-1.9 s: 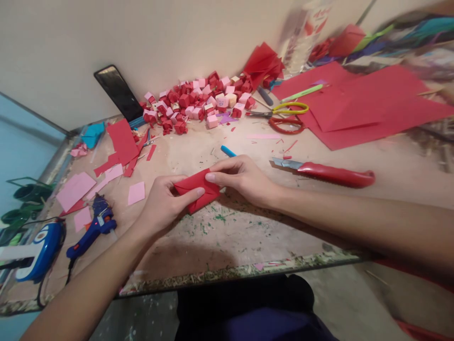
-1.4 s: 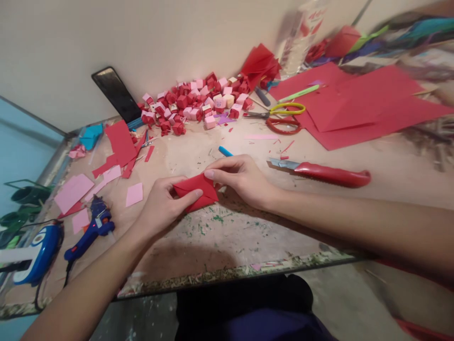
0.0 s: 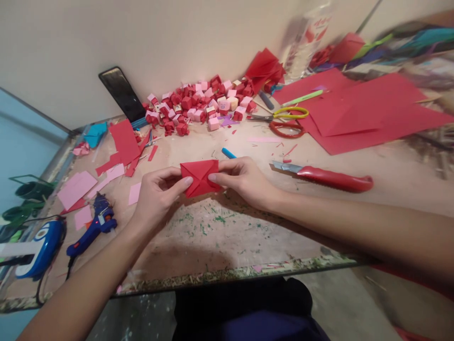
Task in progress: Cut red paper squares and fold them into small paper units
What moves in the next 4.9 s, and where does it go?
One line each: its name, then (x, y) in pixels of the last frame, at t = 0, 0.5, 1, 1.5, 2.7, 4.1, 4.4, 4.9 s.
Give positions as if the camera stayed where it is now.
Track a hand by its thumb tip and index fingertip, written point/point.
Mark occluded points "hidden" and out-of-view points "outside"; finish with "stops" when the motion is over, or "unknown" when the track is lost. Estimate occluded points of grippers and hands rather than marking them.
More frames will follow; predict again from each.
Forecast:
folded red paper square: (201, 178) (199, 185) (201, 189) (205, 186) (198, 189) (201, 188) (204, 193) (198, 179)
left hand: (197, 178)/(196, 175) (201, 182)/(199, 180) (204, 184)/(203, 184) (195, 173)/(193, 180) (204, 188)/(193, 179) (198, 186)/(206, 184) (198, 190)/(207, 191) (201, 180)/(199, 177)
right hand: (206, 179)/(208, 183) (200, 191)/(206, 193) (200, 179)/(216, 191) (204, 175)/(211, 186) (206, 186)/(204, 192) (200, 182)/(199, 186) (198, 184)/(197, 187) (202, 177)/(202, 174)

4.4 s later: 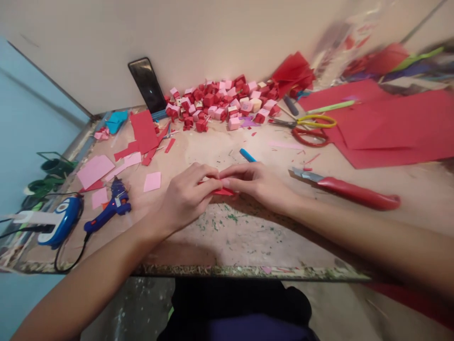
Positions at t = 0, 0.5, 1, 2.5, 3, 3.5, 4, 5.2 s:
folded red paper square: (222, 189) (217, 175) (217, 177) (218, 176) (220, 186) (220, 193) (222, 195) (218, 182)
left hand: (216, 186)/(225, 187) (221, 177)/(217, 173) (221, 175)/(218, 181) (214, 168)/(211, 178) (216, 173)/(214, 185) (216, 175)/(215, 188) (217, 177)/(217, 189) (218, 177)/(213, 186)
right hand: (217, 180)/(215, 183) (222, 173)/(221, 171) (218, 179)/(220, 180) (221, 175)/(219, 186) (220, 180)/(227, 194) (217, 186)/(221, 196) (217, 184)/(219, 195) (216, 187)/(217, 194)

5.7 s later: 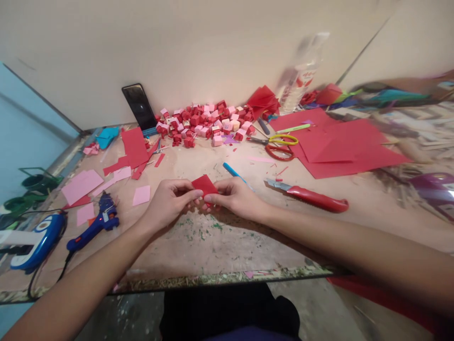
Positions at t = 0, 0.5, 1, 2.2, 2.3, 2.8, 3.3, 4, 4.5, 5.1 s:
folded red paper square: (205, 189) (206, 190) (207, 185) (206, 184) (206, 184) (203, 186) (203, 190) (196, 197) (202, 187) (203, 189)
left hand: (205, 193)/(199, 201) (207, 194)/(199, 202) (206, 195)/(203, 203) (202, 188)/(202, 180) (203, 187)/(202, 182) (201, 187)/(199, 180) (205, 191)/(200, 179) (201, 199)/(205, 196) (204, 185)/(200, 189) (203, 185)/(202, 186)
right hand: (201, 197)/(201, 203) (202, 195)/(207, 204) (205, 187)/(210, 196) (208, 190)/(205, 194) (207, 190)/(205, 194) (208, 187)/(206, 190) (207, 188)/(207, 193) (201, 201)/(196, 196) (201, 194)/(200, 185) (202, 193)/(202, 197)

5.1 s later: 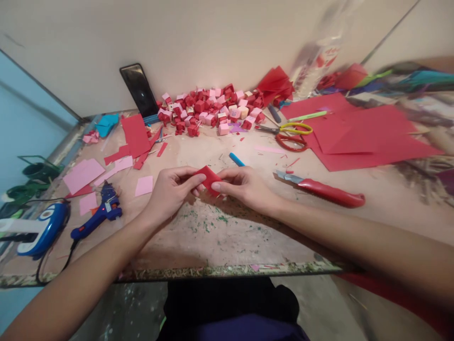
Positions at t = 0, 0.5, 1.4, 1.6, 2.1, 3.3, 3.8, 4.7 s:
folded red paper square: (209, 181) (215, 186) (217, 191) (213, 188) (207, 191) (206, 187) (206, 181) (210, 176)
left hand: (210, 176)/(208, 178) (212, 176)/(209, 181) (212, 179)/(210, 187) (208, 179)/(208, 185) (205, 176)/(203, 184) (215, 190)/(210, 187) (212, 185)/(206, 178) (211, 181)/(208, 176)
right hand: (209, 185)/(208, 189) (210, 183)/(209, 186) (211, 179)/(212, 186) (210, 183)/(210, 192) (208, 186)/(213, 200) (207, 191)/(209, 200) (207, 186)/(209, 193) (209, 183)/(211, 188)

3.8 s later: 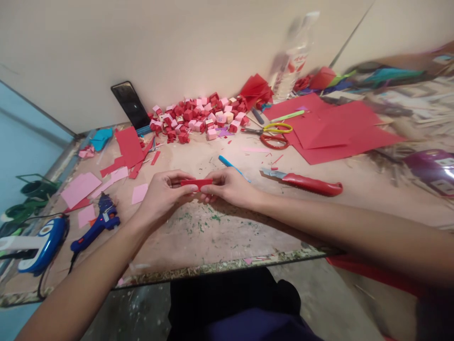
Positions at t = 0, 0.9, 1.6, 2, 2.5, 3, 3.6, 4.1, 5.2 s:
right hand: (198, 188)/(201, 194) (199, 185)/(201, 190) (199, 185)/(200, 185) (202, 184)/(204, 189) (203, 184)/(201, 187) (203, 184)/(202, 188) (200, 187)/(201, 193) (200, 186)/(203, 193) (199, 186)/(205, 194)

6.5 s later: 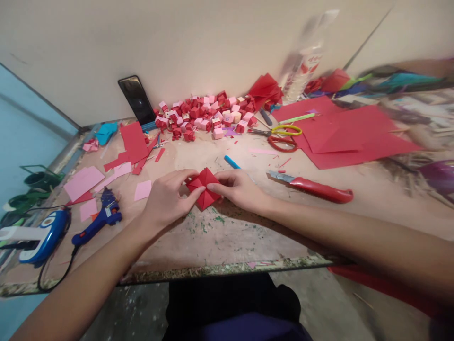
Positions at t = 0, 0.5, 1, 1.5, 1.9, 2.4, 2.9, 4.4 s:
left hand: (202, 187)/(200, 176) (199, 183)/(197, 174) (200, 186)/(195, 186) (201, 185)/(196, 186) (201, 185)/(196, 186) (199, 186)/(196, 186) (201, 186)/(197, 185) (199, 183)/(197, 165)

